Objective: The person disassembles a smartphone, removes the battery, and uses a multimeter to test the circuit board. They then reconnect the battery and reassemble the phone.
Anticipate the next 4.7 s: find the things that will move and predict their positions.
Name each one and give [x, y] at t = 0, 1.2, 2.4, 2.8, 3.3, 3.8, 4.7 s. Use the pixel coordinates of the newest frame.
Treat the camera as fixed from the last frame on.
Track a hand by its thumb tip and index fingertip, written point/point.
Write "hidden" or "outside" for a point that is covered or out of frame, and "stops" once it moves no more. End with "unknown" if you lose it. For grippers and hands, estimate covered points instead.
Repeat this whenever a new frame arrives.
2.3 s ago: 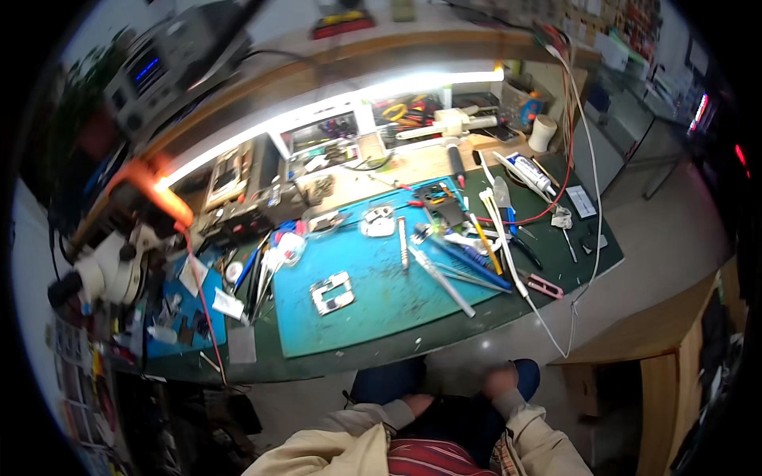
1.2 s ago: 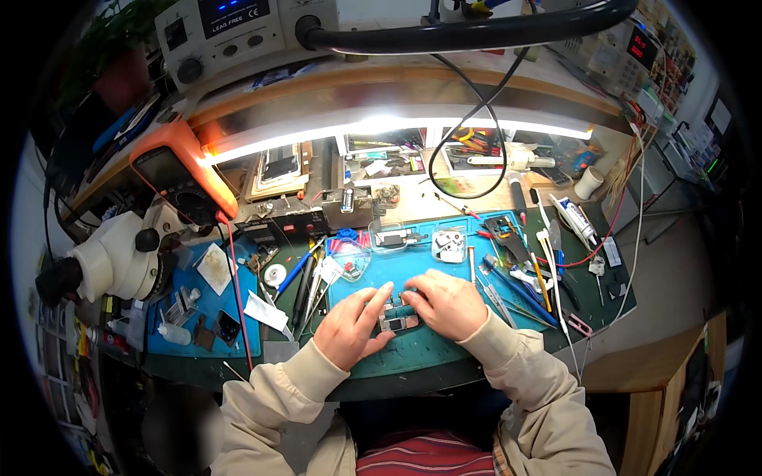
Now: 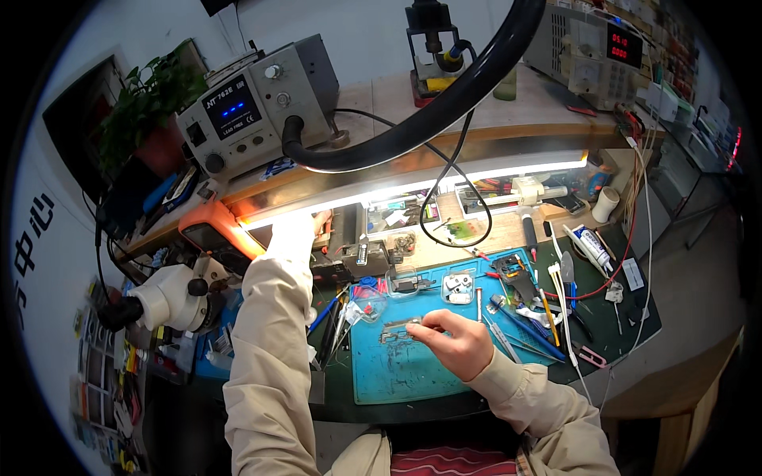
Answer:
phone circuit board: [402, 330] [417, 322] [457, 331] [453, 344] stops
opened smartphone body with battery: hidden [320, 252] [395, 345] [392, 349] [403, 373] [402, 376] [401, 381]
left hand: [324, 205]/[305, 203] [329, 273]/[303, 244] [399, 358]/[397, 330] [388, 348]/[394, 329] [401, 370]/[409, 351] [400, 372]/[409, 357] [395, 386]/[400, 356]
right hand: [426, 340]/[412, 332] [434, 327]/[433, 322] [453, 323]/[453, 312] [451, 342]/[451, 326] [425, 400]/[420, 359] [420, 408]/[416, 363] [563, 342]/[560, 337]

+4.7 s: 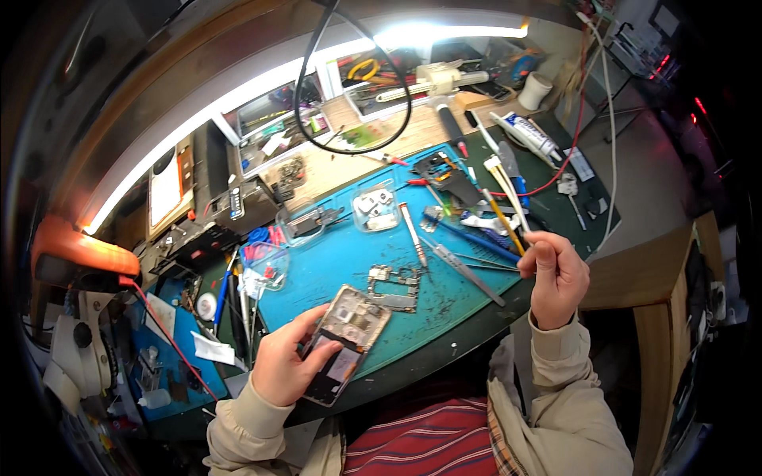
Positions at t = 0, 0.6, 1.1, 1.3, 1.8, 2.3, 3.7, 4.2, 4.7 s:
yellow-handled craft knife: [504, 221] [496, 209] [550, 245] [473, 320] [430, 357] [428, 360] [420, 369] [413, 369] [407, 366]
left hand: [337, 350]/[328, 310] [352, 374]/[333, 323] [352, 373]/[346, 333] [353, 375]/[353, 338] [355, 376]/[353, 342] [351, 381]/[351, 347] stops
right hand: [533, 244]/[527, 238] [512, 237]/[512, 213] [546, 252]/[536, 221] [458, 336]/[453, 313] [411, 363]/[396, 349] [410, 364]/[395, 349] [404, 368]/[390, 356] [396, 368]/[382, 353] [390, 365]/[374, 348]

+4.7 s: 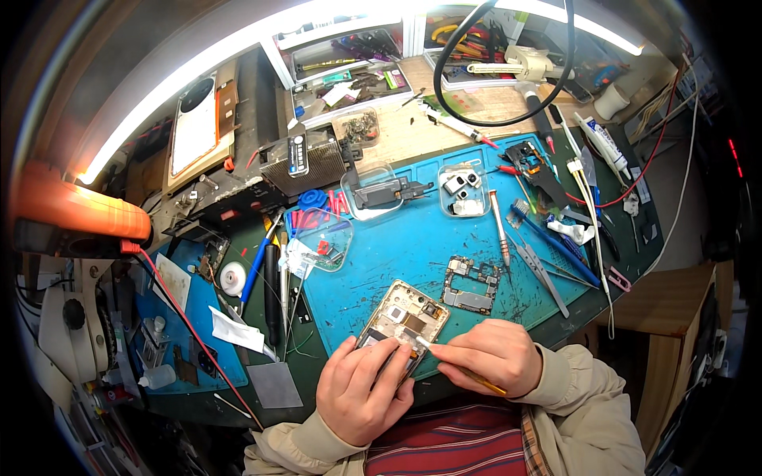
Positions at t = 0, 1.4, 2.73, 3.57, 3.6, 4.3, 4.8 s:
yellow-handled craft knife: [466, 370] [481, 412] [481, 363] [469, 363] stops
left hand: [399, 382]/[406, 349] [346, 386]/[375, 373] [413, 380]/[395, 339] [388, 373]/[373, 340] [387, 373]/[373, 340] unknown
right hand: [446, 367]/[437, 349] [465, 415]/[458, 416] [465, 366]/[456, 355] [450, 368]/[439, 349] stops

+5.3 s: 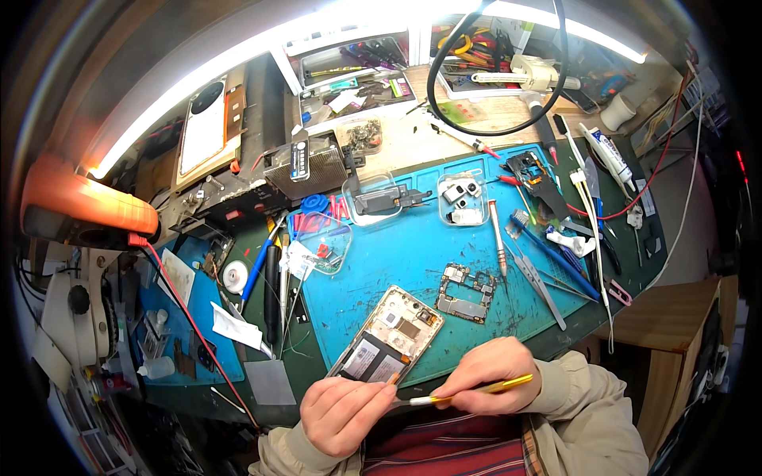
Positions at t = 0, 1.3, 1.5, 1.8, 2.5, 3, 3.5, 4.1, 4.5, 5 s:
yellow-handled craft knife: [470, 390] [460, 375] [460, 374] [461, 373] [462, 373] [460, 374] [459, 375] [460, 368] [454, 429] [482, 374]
left hand: [389, 400]/[388, 391] [399, 420]/[340, 364] [398, 419]/[341, 365] unknown
right hand: [456, 403]/[440, 395] [443, 372]/[434, 354] [443, 371]/[433, 355] [444, 371]/[433, 353] [442, 370]/[433, 353] [443, 372]/[429, 356] [440, 375]/[429, 356] [441, 371]/[430, 349] [446, 429]/[426, 431] [465, 372]/[457, 362]

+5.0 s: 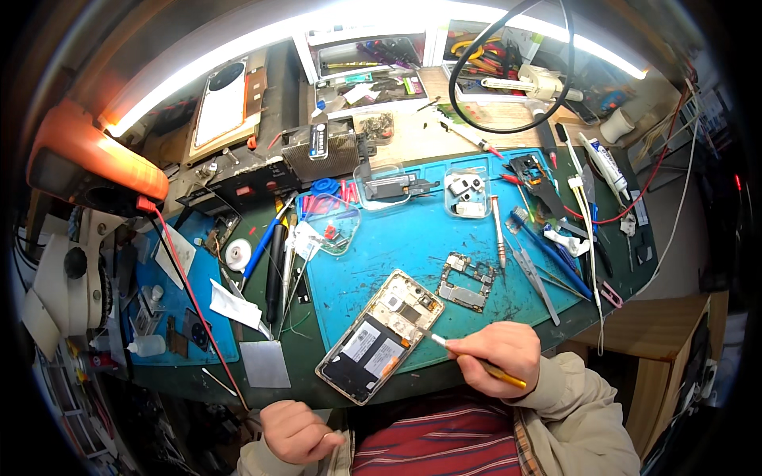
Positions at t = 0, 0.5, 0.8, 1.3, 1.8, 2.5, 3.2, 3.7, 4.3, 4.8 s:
yellow-handled craft knife: [479, 361] [466, 372] [460, 366] [456, 364] [464, 365] [453, 360] [447, 423] [561, 308] [551, 297] [551, 297]
small white cleaning cloth: [568, 243] [568, 243] [568, 243] [568, 243] [568, 243] [568, 243] [568, 243] [568, 243] [580, 213] [526, 306]
left hand: [337, 426]/[324, 432] [357, 409]/[344, 383] [356, 403]/[342, 378] [352, 401]/[338, 374] [353, 398]/[339, 375] [351, 396]/[337, 371] [388, 421]/[386, 412] [296, 415]/[299, 408] [263, 441]/[252, 429] [160, 342]/[136, 336]
right hand: [462, 359]/[455, 347] [452, 364]/[441, 350] [445, 361]/[434, 343] [441, 359]/[430, 341] [445, 361]/[434, 346] [433, 359]/[423, 340] [439, 427]/[420, 426] [559, 309]/[554, 293] [587, 229]/[594, 230] [534, 320]/[526, 304]

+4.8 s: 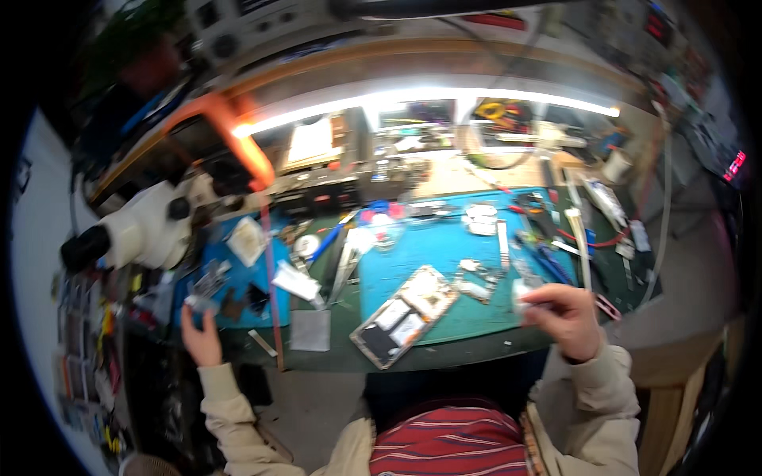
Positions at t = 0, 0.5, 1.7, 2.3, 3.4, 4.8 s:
small white cleaning cloth: [524, 297] [478, 334] [453, 340] [464, 341] [431, 306] [427, 305]
small translucent squeeze bottle: [198, 306] [316, 340] [419, 329] [299, 327] [208, 294] [208, 294]
left hand: [208, 310]/[186, 299] [315, 350]/[300, 322] [398, 340]/[414, 322] [304, 340]/[287, 312] [280, 349]/[239, 327] [413, 364]/[382, 311]
right hand: [532, 313]/[526, 300] [477, 337]/[468, 329] [451, 342]/[439, 334] [468, 345]/[455, 335] [442, 315]/[439, 307] [436, 308]/[441, 302]

